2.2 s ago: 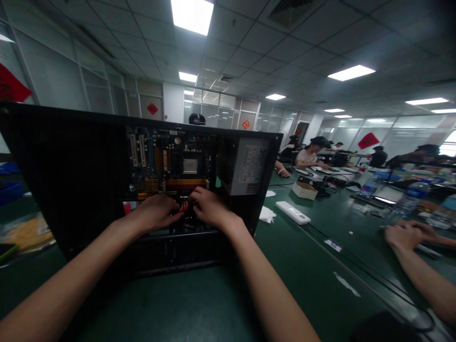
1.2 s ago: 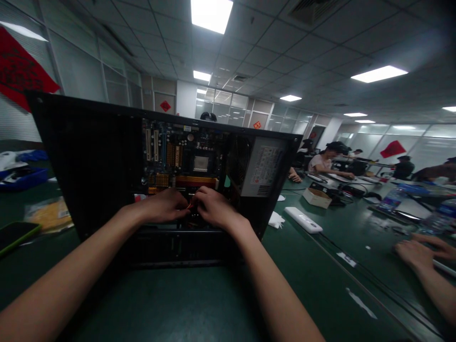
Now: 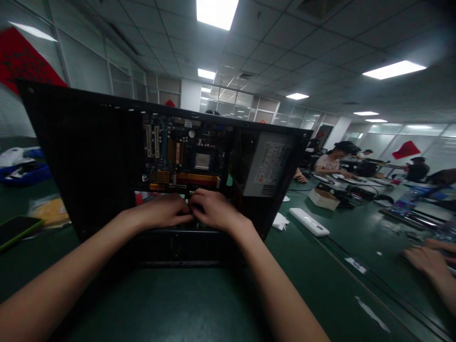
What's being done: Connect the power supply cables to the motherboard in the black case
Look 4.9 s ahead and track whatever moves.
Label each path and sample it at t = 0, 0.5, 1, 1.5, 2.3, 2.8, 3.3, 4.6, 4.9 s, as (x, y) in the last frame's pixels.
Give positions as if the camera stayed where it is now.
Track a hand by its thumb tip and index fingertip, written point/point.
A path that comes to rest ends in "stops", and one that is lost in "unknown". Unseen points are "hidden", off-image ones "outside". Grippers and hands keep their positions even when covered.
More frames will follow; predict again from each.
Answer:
multicolored power cable bundle: (191, 211) (194, 221) (195, 220) (188, 210) (192, 207) (192, 206) (192, 205) stops
left hand: (191, 218)/(185, 222) (192, 216)/(186, 221) (191, 216)/(189, 220) (188, 203)/(193, 196) unknown
right hand: (194, 210)/(189, 209) (199, 233)/(192, 225) (201, 231)/(197, 234) (197, 207)/(187, 198) (206, 203)/(198, 199) (206, 204)/(200, 200) (205, 205)/(199, 201) (202, 197)/(199, 195) (201, 198)/(200, 196)

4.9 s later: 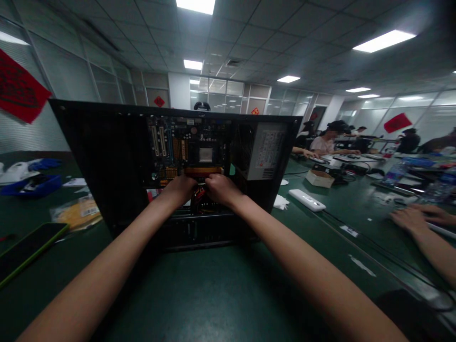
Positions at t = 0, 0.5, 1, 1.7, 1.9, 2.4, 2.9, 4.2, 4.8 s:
multicolored power cable bundle: (199, 194) (199, 192) (202, 191) (204, 194) (204, 196) (207, 202) hidden hidden (197, 208)
left hand: (195, 189)/(197, 190) (195, 189)/(197, 188) (201, 195)/(197, 192) (204, 194)/(201, 194) (204, 196)/(203, 196) (211, 199)/(208, 205) (232, 200)/(216, 158) (210, 232)/(216, 217) (156, 180)/(143, 190)
right hand: (208, 188)/(207, 187) (208, 185)/(207, 186) (215, 185)/(208, 183) (211, 203)/(217, 210) (212, 203)/(218, 210) (213, 202)/(218, 209) (234, 157)/(210, 170) (199, 174)/(176, 166) (203, 211)/(204, 210)

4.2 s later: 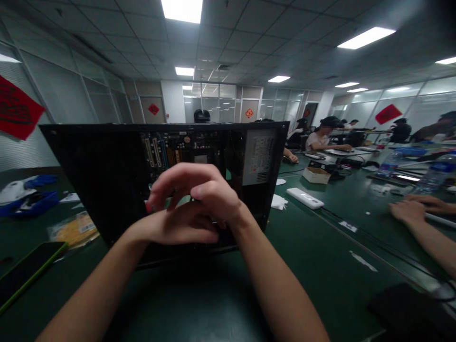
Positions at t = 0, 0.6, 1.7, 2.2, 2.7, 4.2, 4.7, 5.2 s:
multicolored power cable bundle: hidden (196, 216) (196, 198) (198, 205) (194, 198) (198, 202) stops
left hand: (207, 243)/(213, 227) (151, 196)/(137, 208) (186, 199)/(191, 198) (189, 194)/(193, 190) (185, 188)/(189, 186) (193, 198)/(195, 197) stops
right hand: (192, 188)/(169, 182) (202, 219)/(203, 218) (197, 185)/(198, 193) (207, 199)/(195, 200) (209, 189)/(200, 186) (211, 197)/(205, 192) (209, 195)/(202, 192) (207, 193)/(202, 191)

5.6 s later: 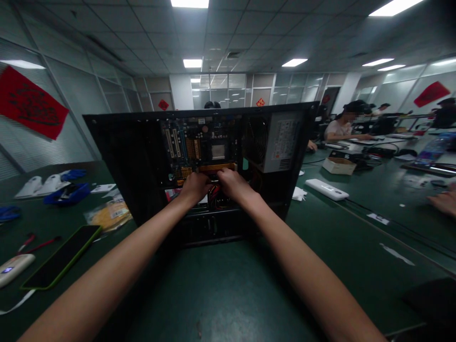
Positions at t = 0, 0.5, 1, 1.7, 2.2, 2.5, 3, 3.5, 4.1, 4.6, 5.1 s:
multicolored power cable bundle: (213, 191) (212, 192) (213, 191) (216, 189) (212, 192) (212, 191) (213, 194) (217, 204) (210, 195) (209, 188) (215, 190)
left hand: (211, 186)/(210, 184) (211, 187)/(210, 188) (211, 183)/(209, 186) (219, 192)/(214, 183) (213, 196)/(215, 193) (212, 196)/(215, 195) (216, 198)/(218, 199) (216, 194)/(217, 199) (203, 189)/(211, 181) (204, 178)/(208, 175) (207, 182)/(210, 179)
right hand: (223, 182)/(218, 180) (224, 183)/(219, 180) (221, 181)/(218, 180) (226, 178)/(221, 177) (217, 183)/(212, 184) (216, 184)/(212, 187) (218, 191)/(212, 193) (221, 212)/(216, 213) (217, 190)/(207, 188) (216, 184)/(207, 178) (228, 183)/(223, 182)

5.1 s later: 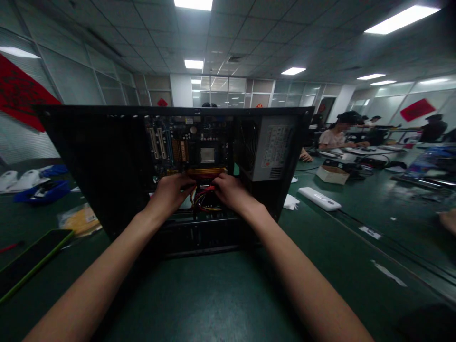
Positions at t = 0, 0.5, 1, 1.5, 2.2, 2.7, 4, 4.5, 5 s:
left hand: (193, 187)/(197, 185) (197, 188)/(199, 191) (199, 191)/(202, 190) (198, 192)/(201, 190) (198, 191)/(200, 190) (198, 191)/(198, 189) (199, 191)/(200, 192) (196, 189)/(198, 185) (207, 205)/(205, 201)

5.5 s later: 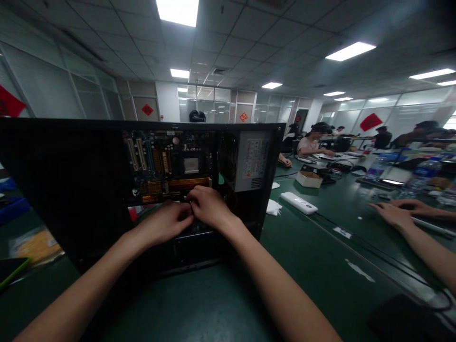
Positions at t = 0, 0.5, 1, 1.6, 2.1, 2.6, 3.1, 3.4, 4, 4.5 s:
multicolored power cable bundle: (191, 208) (195, 223) (195, 224) (195, 224) (181, 213) (184, 207) (183, 206) (185, 206) (188, 210) (187, 210)
black computer case: (157, 194) (160, 192) (160, 192) (160, 192) (160, 192) (160, 192) (160, 192) (160, 192) (165, 192) (166, 192)
left hand: (194, 217)/(194, 222) (196, 218)/(191, 229) (196, 217)/(191, 229) (196, 218)/(190, 230) (175, 211)/(185, 203) (181, 201)/(186, 191) (179, 198)/(184, 193) (181, 201)/(185, 198) (185, 203)/(185, 201) (183, 204)/(183, 202)
right hand: (194, 201)/(188, 203) (197, 234)/(196, 228) (196, 236)/(196, 228) (201, 236)/(199, 233) (186, 215)/(189, 214) (191, 202)/(184, 200) (193, 200)/(182, 191) (200, 200)/(191, 195) (204, 204)/(198, 202) (203, 204)/(197, 202)

